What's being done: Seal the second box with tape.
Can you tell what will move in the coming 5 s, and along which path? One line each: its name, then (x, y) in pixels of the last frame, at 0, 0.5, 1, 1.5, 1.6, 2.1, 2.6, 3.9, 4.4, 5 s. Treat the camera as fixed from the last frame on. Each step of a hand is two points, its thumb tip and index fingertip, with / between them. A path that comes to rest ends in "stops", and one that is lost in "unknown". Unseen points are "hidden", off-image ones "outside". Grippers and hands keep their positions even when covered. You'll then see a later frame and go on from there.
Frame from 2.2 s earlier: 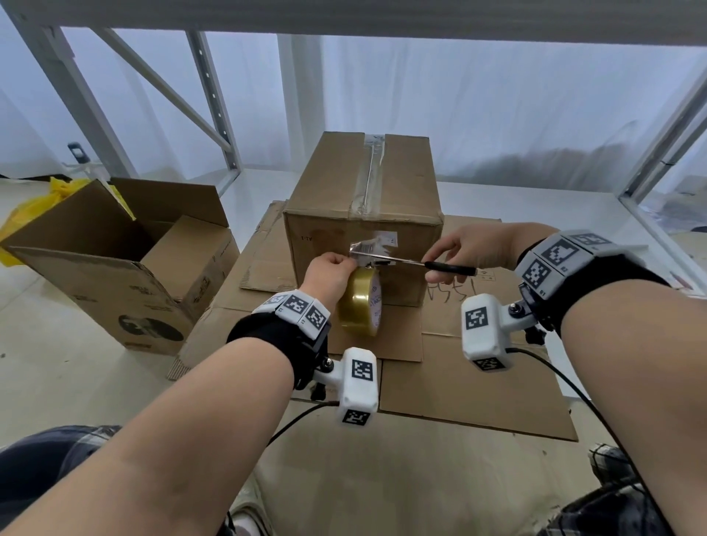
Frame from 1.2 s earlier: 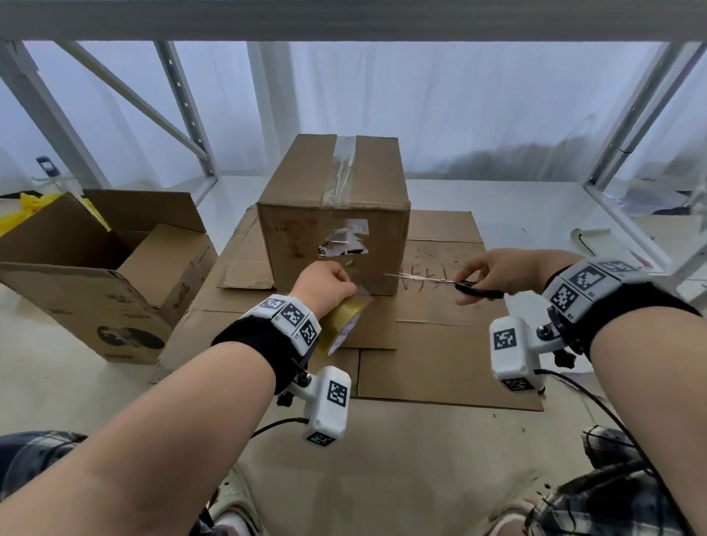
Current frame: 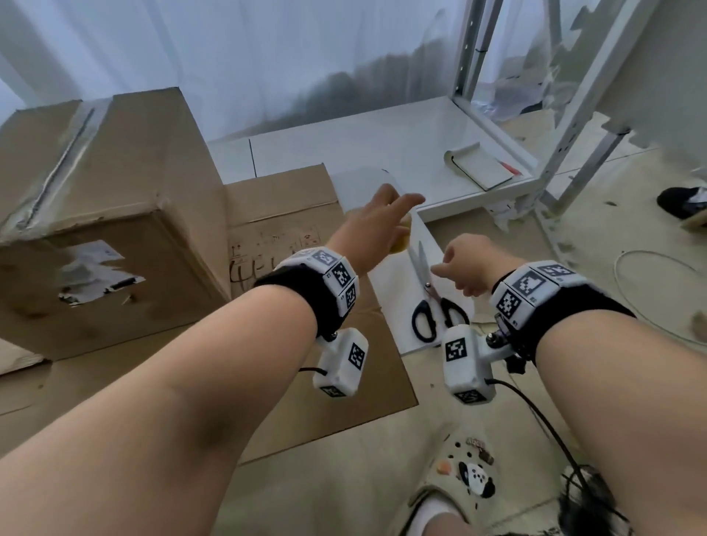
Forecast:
roll of clear yellowish tape: (400, 234) (387, 224) (370, 221) (370, 221) (370, 221) (370, 221) hidden hidden hidden hidden
small cardboard box with taped seam: (105, 227) (105, 227) (105, 227) (105, 227) (105, 227) (105, 227) (105, 227) (75, 314) (95, 303) outside
left hand: (405, 228)/(418, 197) (379, 224)/(380, 195) (57, 205)/(66, 172) outside (3, 269)/outside (29, 266)/outside (77, 262)/(46, 204) outside outside outside
right hand: (433, 263)/(447, 272) (418, 227)/(414, 225) (145, 235)/(133, 194) (25, 255)/(20, 207) (43, 269)/(33, 213) (52, 275)/(37, 205) (45, 219)/(57, 205) (69, 259)/(152, 228) (1, 239)/(118, 181) outside/(9, 51)

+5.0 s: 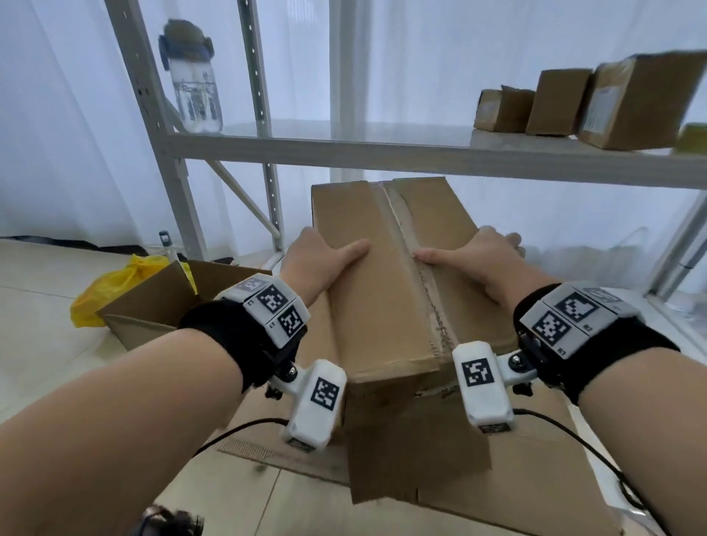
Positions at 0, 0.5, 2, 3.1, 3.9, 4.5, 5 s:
small cardboard box with taped seam: (400, 304) (403, 316) (399, 233) (411, 347) (367, 328) (381, 332) (338, 282)
left hand: (374, 238)/(334, 240) (363, 293)/(307, 227) (343, 270)/(306, 240) (430, 350)/(404, 305) (316, 313)/(303, 301) (338, 304)/(314, 278) (287, 243)/(278, 239)
right hand: (414, 250)/(474, 237) (433, 305)/(495, 268) (393, 296)/(517, 239) (451, 287)/(468, 307) (371, 274)/(382, 293) (444, 317)/(467, 278) (380, 239)/(384, 233)

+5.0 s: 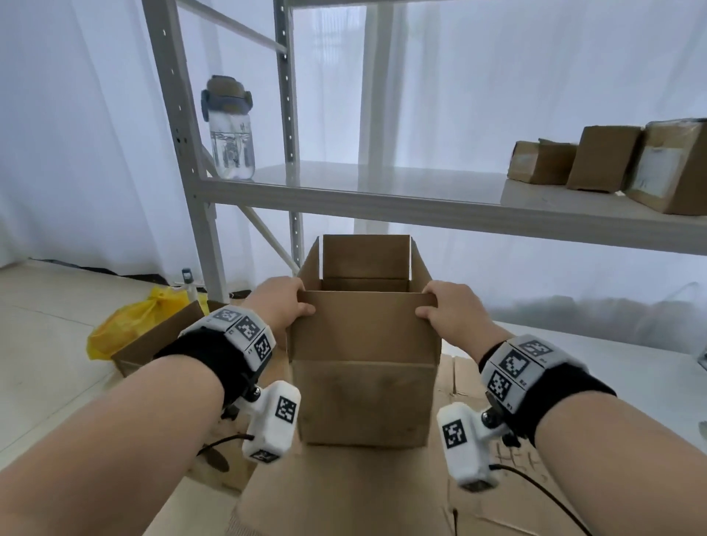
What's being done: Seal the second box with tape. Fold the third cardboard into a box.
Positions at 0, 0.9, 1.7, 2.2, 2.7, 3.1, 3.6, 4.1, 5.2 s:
small cardboard box with taped seam: (365, 345) (323, 283) (307, 294) stops
large cardboard box marked 4551: (409, 481) (409, 481) (409, 481) (409, 481) (409, 481) (406, 473) (397, 431) (395, 413) (378, 342)
left hand: (315, 303)/(304, 297) (287, 278)/(281, 274) (303, 298)/(296, 275) (430, 352)/(424, 335) (467, 429)/(455, 410) (480, 477)/(457, 429) (477, 527)/(461, 483) outside/(478, 527) (418, 428)/(448, 403)
right hand: (415, 304)/(418, 296) (354, 286)/(354, 282) (330, 308)/(330, 298) (490, 380)/(486, 374) (592, 478)/(601, 481) (579, 509)/(622, 493) outside outside (642, 404)/(663, 438)

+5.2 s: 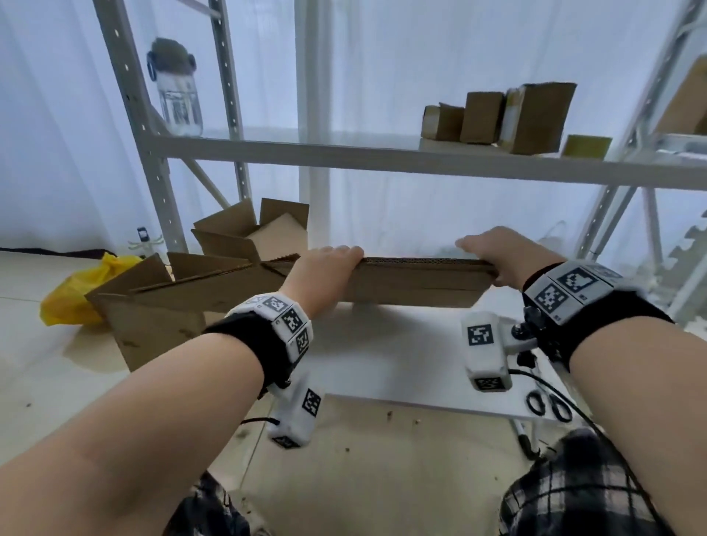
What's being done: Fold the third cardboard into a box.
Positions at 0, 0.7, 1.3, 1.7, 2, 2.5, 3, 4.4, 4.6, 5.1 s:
large cardboard box marked 4551: (326, 282) (374, 232) (388, 256) (375, 250) (365, 251) (340, 238) (338, 224) (364, 238) (355, 272) (376, 255)
left hand: (338, 273)/(355, 259) (385, 116)/(393, 104) (377, 180)/(382, 156) (363, 138)/(339, 183) (356, 170)/(324, 184) (364, 183)/(311, 183) (357, 184)/(330, 170) (282, 117)/(285, 113) (259, 139)/(263, 135) (253, 130)/(253, 113)
right hand: (458, 243)/(466, 257) (450, 119)/(474, 106) (449, 180)/(470, 180) (436, 181)/(466, 180) (429, 192)/(459, 191) (445, 204)/(471, 206) (407, 226)/(418, 228) (454, 148)/(456, 150) (436, 155)/(421, 130) (480, 98)/(469, 126)

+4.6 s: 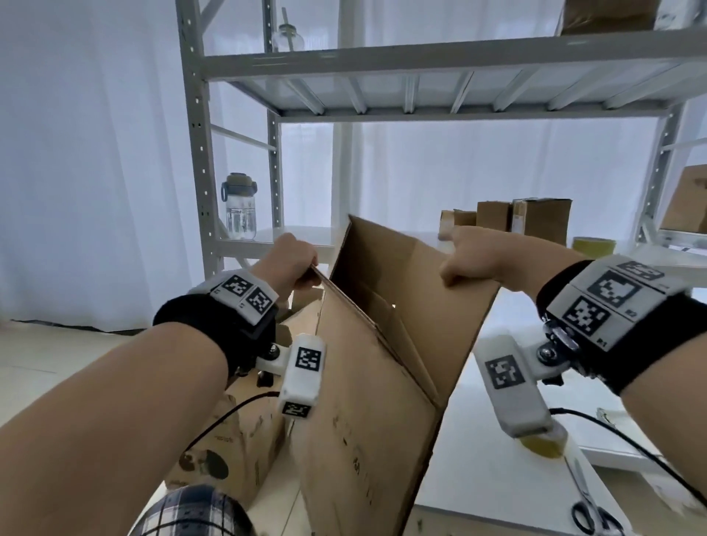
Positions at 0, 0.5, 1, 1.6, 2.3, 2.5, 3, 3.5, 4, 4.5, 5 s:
large cardboard box marked 4551: (387, 370) (404, 356) (396, 363) (397, 357) (404, 365) (399, 363) (386, 357) (395, 358) (380, 355) (379, 360) (372, 355)
left hand: (312, 261)/(316, 260) (308, 254)/(308, 241) (350, 237)/(349, 246) (367, 277)/(339, 255) (330, 278)/(324, 268) (317, 277)/(315, 263) (294, 276)/(285, 264) (390, 249)/(370, 246) (377, 279)/(359, 238) (421, 345)/(414, 317) (450, 346)/(431, 292)
right hand: (451, 277)/(438, 254) (481, 239)/(475, 257) (479, 260)/(478, 267) (464, 281)/(471, 274) (434, 271)/(422, 253) (421, 277)/(419, 258) (398, 277)/(400, 242) (419, 251)/(424, 245) (455, 269)/(467, 262) (471, 284)/(462, 263) (468, 282)/(482, 240)

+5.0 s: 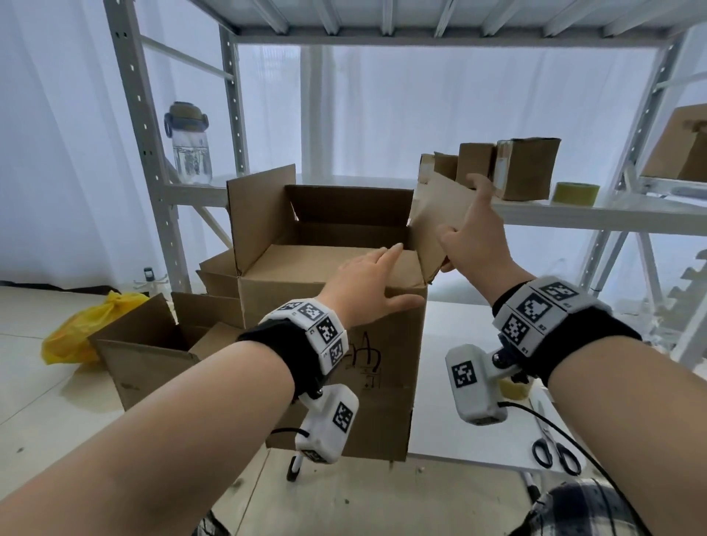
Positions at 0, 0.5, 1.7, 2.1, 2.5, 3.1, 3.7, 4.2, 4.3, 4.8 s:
large cardboard box marked 4551: (337, 309) (305, 315) (357, 317) (371, 318) (352, 314) (342, 318) (378, 311) (364, 311) (361, 312) (353, 320)
left hand: (422, 298)/(403, 239) (376, 278)/(398, 237) (315, 220)/(316, 232) (299, 219)/(309, 224) (299, 256)/(294, 247) (251, 212)/(236, 203) (235, 225)/(227, 217) (289, 236)/(276, 222) (272, 244)/(265, 231) (270, 244)/(263, 225)
right hand: (445, 226)/(463, 178) (435, 251)/(438, 221) (395, 234)/(410, 230) (440, 249)/(453, 251) (361, 270)/(365, 259) (343, 293)/(345, 287) (350, 284)/(359, 248) (326, 287)/(346, 277) (345, 271)/(354, 258) (451, 243)/(458, 181)

